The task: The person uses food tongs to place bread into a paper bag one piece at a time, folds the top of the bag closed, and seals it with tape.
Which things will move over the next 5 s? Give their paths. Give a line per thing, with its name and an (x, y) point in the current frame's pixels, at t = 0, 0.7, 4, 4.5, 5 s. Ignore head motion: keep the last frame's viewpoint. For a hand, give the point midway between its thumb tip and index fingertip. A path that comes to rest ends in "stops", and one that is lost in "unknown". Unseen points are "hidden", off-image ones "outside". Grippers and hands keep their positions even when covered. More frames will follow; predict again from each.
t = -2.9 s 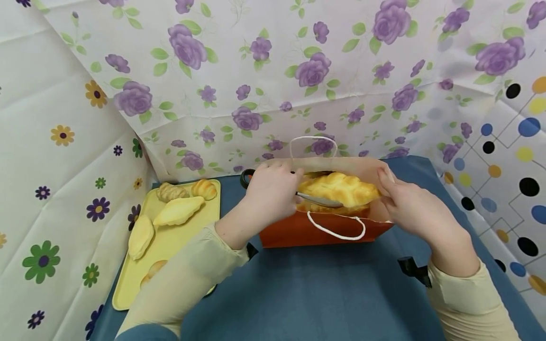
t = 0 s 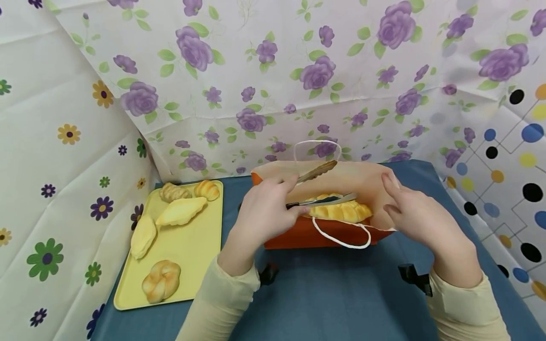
metal food tongs: (305, 190) (266, 190) hidden hidden hidden
left hand: (302, 194) (258, 196) unknown

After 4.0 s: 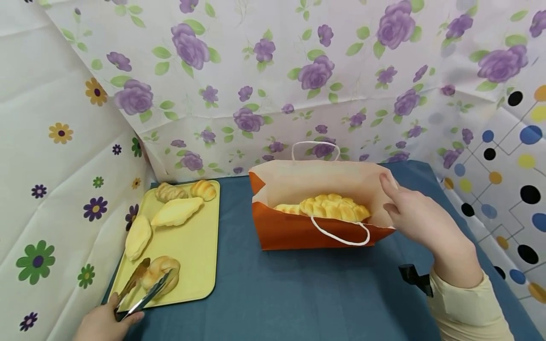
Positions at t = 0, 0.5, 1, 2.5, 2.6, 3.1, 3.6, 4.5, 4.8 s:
metal food tongs: hidden hidden hidden (175, 218) (178, 209) (198, 187) (242, 184) (261, 185) (261, 184)
round knotted bun: hidden hidden hidden (201, 198) (206, 193) (231, 170) (279, 171) (292, 188) (287, 192)

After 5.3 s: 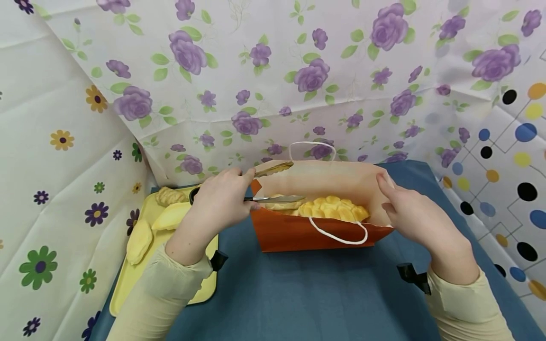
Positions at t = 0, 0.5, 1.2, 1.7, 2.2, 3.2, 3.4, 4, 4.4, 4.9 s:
metal food tongs: (258, 187) (257, 183) (260, 179) (257, 181) (237, 175) (155, 205) (151, 219) (128, 249) (129, 258) (127, 261)
left hand: (257, 189) (257, 184) (257, 181) (253, 182) (230, 175) (151, 210) (148, 224) (122, 255) (125, 265) (129, 278)
right hand: (373, 190) (373, 190) (371, 191) (365, 192) stops

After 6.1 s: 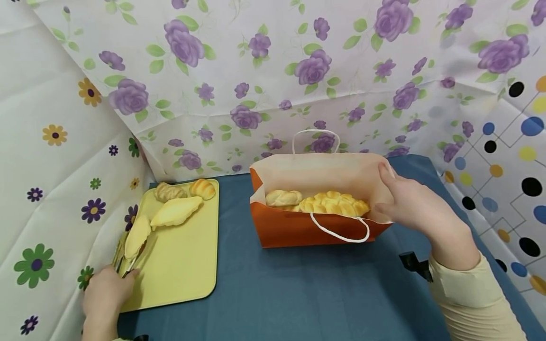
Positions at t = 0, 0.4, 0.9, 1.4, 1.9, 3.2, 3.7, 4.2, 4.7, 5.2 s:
metal food tongs: (125, 260) (124, 260) (120, 259) (127, 250) (142, 233) (202, 196) (236, 193) (271, 190) (296, 184) (312, 182)
short pale oval bread: (137, 236) (139, 237) (134, 232) (144, 219) (160, 204) (236, 165) (280, 168) (321, 178) (340, 180) (338, 193)
left hand: (128, 272) (125, 271) (122, 273) (125, 256) (138, 238) (197, 204) (230, 198) (265, 191) (287, 189) (306, 189)

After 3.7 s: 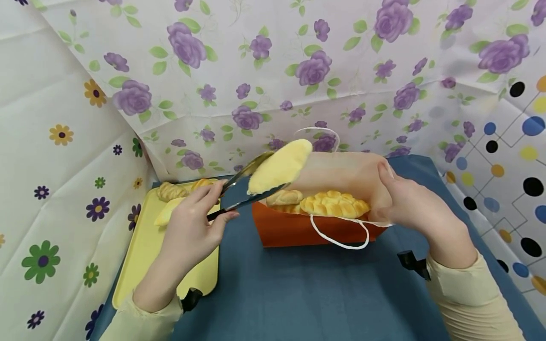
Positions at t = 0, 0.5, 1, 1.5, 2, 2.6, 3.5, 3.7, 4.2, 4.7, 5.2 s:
metal food tongs: (236, 191) (271, 189) (296, 183) (312, 181) (317, 179) (315, 178) (302, 176) (281, 181) (215, 197) (172, 214) (150, 226)
short pale oval bread: (280, 167) (321, 177) (339, 179) (338, 193) (328, 183) stops
left hand: (230, 196) (265, 190) (287, 188) (306, 188) (310, 186) (310, 182) (299, 176) (280, 182) (214, 200) (169, 220) (142, 230)
right hand: (364, 186) (364, 186) (364, 188) (364, 188) (364, 188) (365, 188) (375, 185) stops

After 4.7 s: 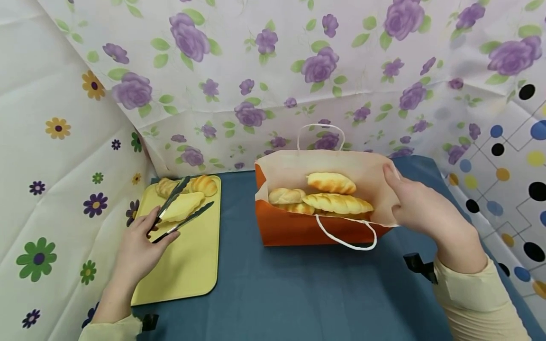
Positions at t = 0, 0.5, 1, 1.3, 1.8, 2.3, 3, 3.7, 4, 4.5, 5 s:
metal food tongs: (172, 212) (149, 224) (147, 225) (147, 225) (149, 224) (154, 224) (156, 226) (156, 227) (165, 220) (180, 209) (218, 189)
long pale pointed bread: (181, 207) (181, 207) (181, 207) (181, 207) (181, 207) (181, 207) (177, 210) (178, 208) (190, 194) (213, 181) (261, 162)
left hand: (169, 218) (140, 227) (137, 230) (137, 230) (141, 229) (148, 227) (149, 228) (151, 229) (160, 220) (177, 207) (214, 188)

